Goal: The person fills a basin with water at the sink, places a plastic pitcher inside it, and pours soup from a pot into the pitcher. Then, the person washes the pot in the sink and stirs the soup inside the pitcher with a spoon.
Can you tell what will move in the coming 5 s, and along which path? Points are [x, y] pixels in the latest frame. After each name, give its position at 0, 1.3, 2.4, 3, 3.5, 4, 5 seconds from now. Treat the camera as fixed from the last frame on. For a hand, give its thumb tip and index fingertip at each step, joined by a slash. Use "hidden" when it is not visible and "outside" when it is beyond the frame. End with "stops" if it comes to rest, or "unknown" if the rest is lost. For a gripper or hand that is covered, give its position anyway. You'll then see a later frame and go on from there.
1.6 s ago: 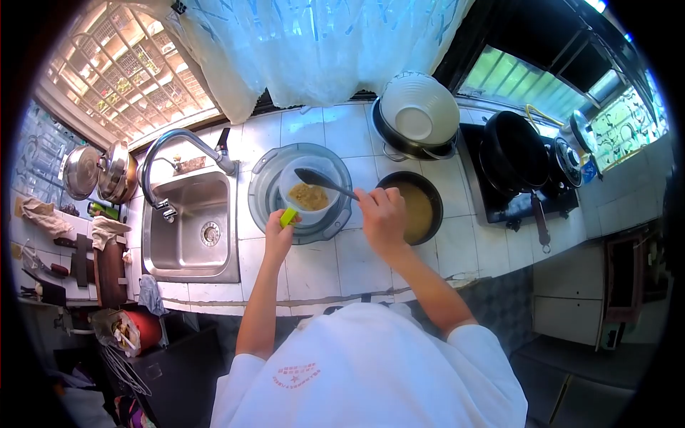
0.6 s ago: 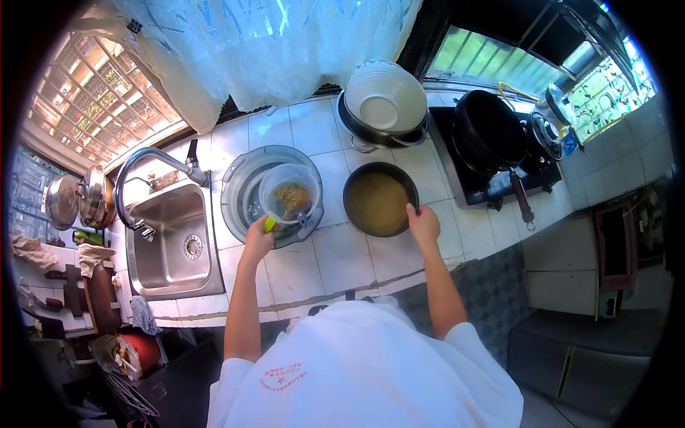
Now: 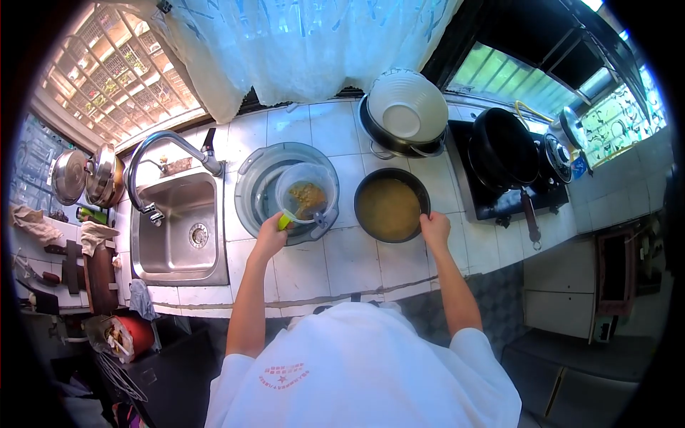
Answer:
orange pot with black interior: [392, 204] [345, 155] [330, 149] [317, 149] [309, 151] [300, 155] [294, 151]
translucent plastic pitcher with green handle: [305, 194] [306, 191] [302, 191] [301, 188] [297, 188] [296, 188] [288, 192]
left hand: [284, 230]/[291, 219] [287, 228]/[290, 212] [289, 223]/[288, 212] [286, 222]/[286, 214] [280, 226]/[278, 217] [280, 231]/[275, 220] [284, 217]/[281, 216]
right hand: [423, 214]/[427, 221] [390, 131]/[399, 134] [363, 117]/[374, 113] [349, 114]/[354, 112] [332, 115]/[335, 110] [314, 122]/[316, 118] [289, 141]/[292, 135]

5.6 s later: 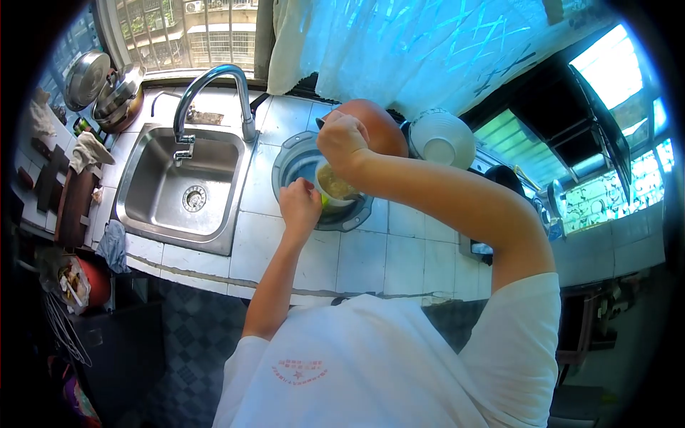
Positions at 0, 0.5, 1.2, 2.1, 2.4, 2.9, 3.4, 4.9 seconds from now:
orange pot with black interior: [366, 137] [359, 134] [382, 151] [422, 228] [422, 226] [430, 221] stops
dark gray cooking spoon: [368, 194] [368, 194] [368, 194] [368, 194] [368, 194] [361, 194] [365, 184] [370, 180]
left hand: [314, 189]/[311, 188] [310, 194]/[307, 194] [310, 202]/[307, 201] [315, 214]/[313, 201] [313, 214]/[311, 199] [319, 211]/[316, 199] stops
right hand: [345, 138]/[347, 129] [334, 141]/[339, 133] [397, 128]/[398, 128] [441, 249]/[440, 258] [439, 247]/[437, 257] [356, 210]/[366, 198] [374, 184]/[368, 181] [394, 189]/[383, 179]

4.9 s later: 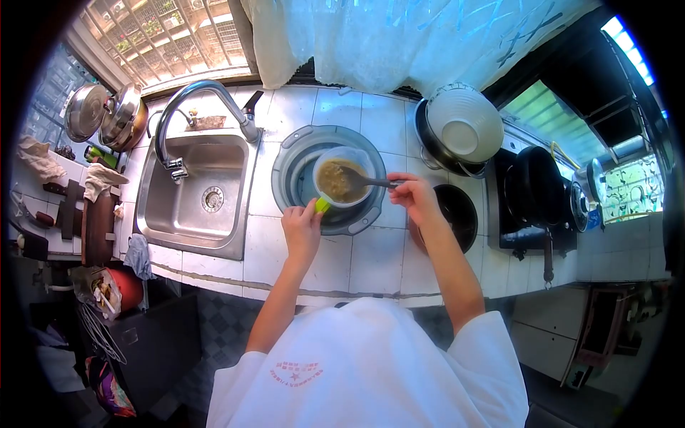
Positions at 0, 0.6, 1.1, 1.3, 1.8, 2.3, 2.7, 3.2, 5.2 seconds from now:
dark gray cooking spoon: [371, 181] [351, 171] [364, 173] [364, 169] [348, 168] [365, 171] [365, 166] [346, 170] [367, 171]
left hand: [319, 214]/[317, 201] [311, 204]/[309, 194] [302, 195]/[302, 184] stops
right hand: [401, 189]/[389, 178] [371, 179]/[354, 176] [380, 171]/[369, 167] [386, 173]/[373, 164] [363, 176]/[349, 176] [388, 171]/[378, 163] [397, 172]/[386, 162] [368, 184]/[353, 186] [401, 176]/[392, 166]

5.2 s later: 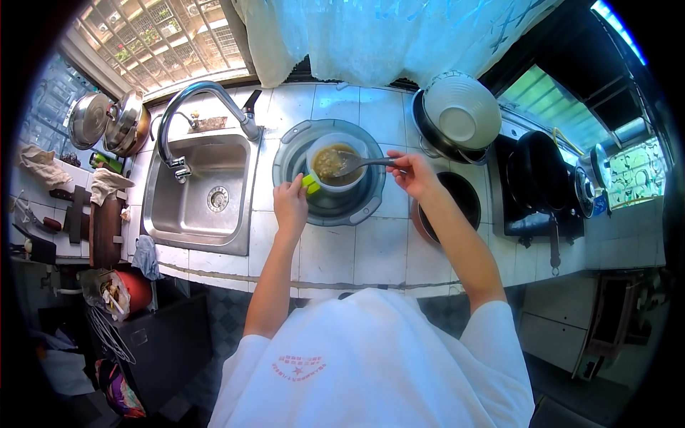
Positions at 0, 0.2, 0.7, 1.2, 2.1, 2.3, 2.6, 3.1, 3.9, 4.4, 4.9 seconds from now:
translucent plastic pitcher with green handle: [336, 163] [337, 163] [337, 164] [335, 165] [334, 166] [336, 167] [336, 167] [338, 164] [339, 162] [340, 161] [367, 119]
dark gray cooking spoon: [366, 162] [370, 159] [364, 166] [359, 191] [353, 188] [352, 195] [351, 201] [356, 191] [357, 172] [350, 171] [350, 168]
left hand: [303, 188]/[302, 176] [303, 188]/[302, 176] [303, 188]/[302, 177] [314, 201]/[311, 192] [324, 209]/[319, 198] [325, 209]/[320, 198] [325, 210]/[320, 198] [335, 206]/[327, 197] [334, 213]/[329, 197] [333, 215]/[327, 198] [335, 219]/[286, 205]
right hand: [398, 163]/[389, 155] [404, 164]/[395, 153] [392, 198]/[384, 187] [375, 228]/[372, 224] [372, 233]/[365, 227] [371, 234]/[365, 228] [369, 239]/[365, 230] [368, 232]/[365, 221] [388, 195]/[381, 189] [390, 189]/[375, 187] [389, 187]/[376, 184]

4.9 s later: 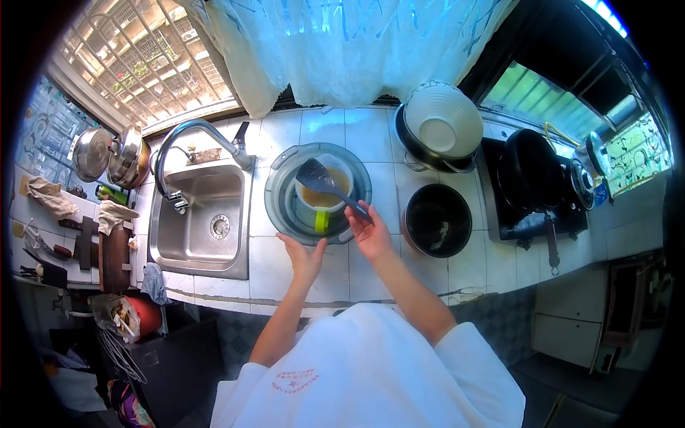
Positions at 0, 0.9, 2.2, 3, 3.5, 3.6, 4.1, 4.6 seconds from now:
dark gray cooking spoon: [334, 190] [354, 150] [353, 148] [346, 144] [350, 148] [351, 150] [355, 155] [357, 159]
round gray-blue plastic basin: [318, 194] [336, 155] stops
left hand: [325, 240]/[278, 230] [342, 198]/[295, 182] [343, 196]/[296, 182] [343, 197]/[296, 183] [343, 197]/[296, 183] [342, 197]/[296, 183] [344, 200]/[297, 186] [349, 221]/[308, 200]
right hand: [372, 206]/[361, 203] [392, 168]/[379, 166] [386, 163]/[373, 164] [374, 160]/[367, 162] [376, 159]/[367, 165] [376, 160]/[368, 166] [370, 164]/[367, 164] [379, 166]/[372, 170]

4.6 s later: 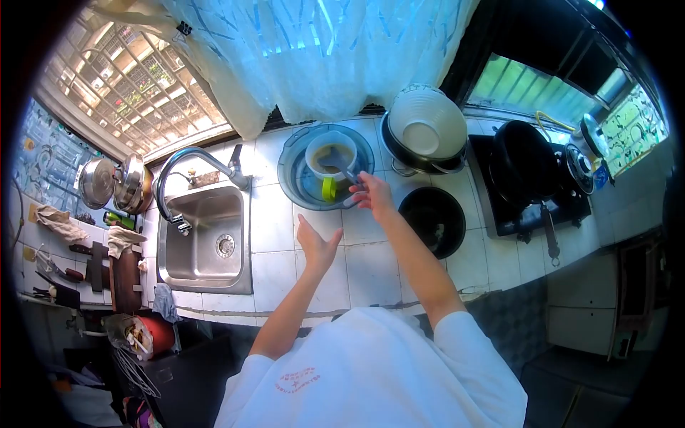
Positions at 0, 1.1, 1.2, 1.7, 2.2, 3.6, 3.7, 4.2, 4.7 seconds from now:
orange pot with black interior: [431, 223] [303, 278] [259, 277] [193, 252] [210, 237] [194, 236] [195, 238] [203, 240] [191, 240]
left hand: [340, 231]/[300, 214] [269, 290]/[271, 285] [232, 293]/[235, 285] [179, 269]/[178, 267] [195, 255]/[196, 249] [188, 228]/[190, 227] [189, 228]/[191, 227] [202, 227]/[201, 228] [185, 227]/[186, 226]
right hand: [363, 175]/[358, 180] [335, 274]/[343, 280] [285, 268]/[294, 273] [236, 151]/[238, 157] [237, 136]/[234, 142] [212, 247]/[214, 251] [211, 239]/[212, 242] [213, 242]/[209, 244] [201, 270]/[200, 267]

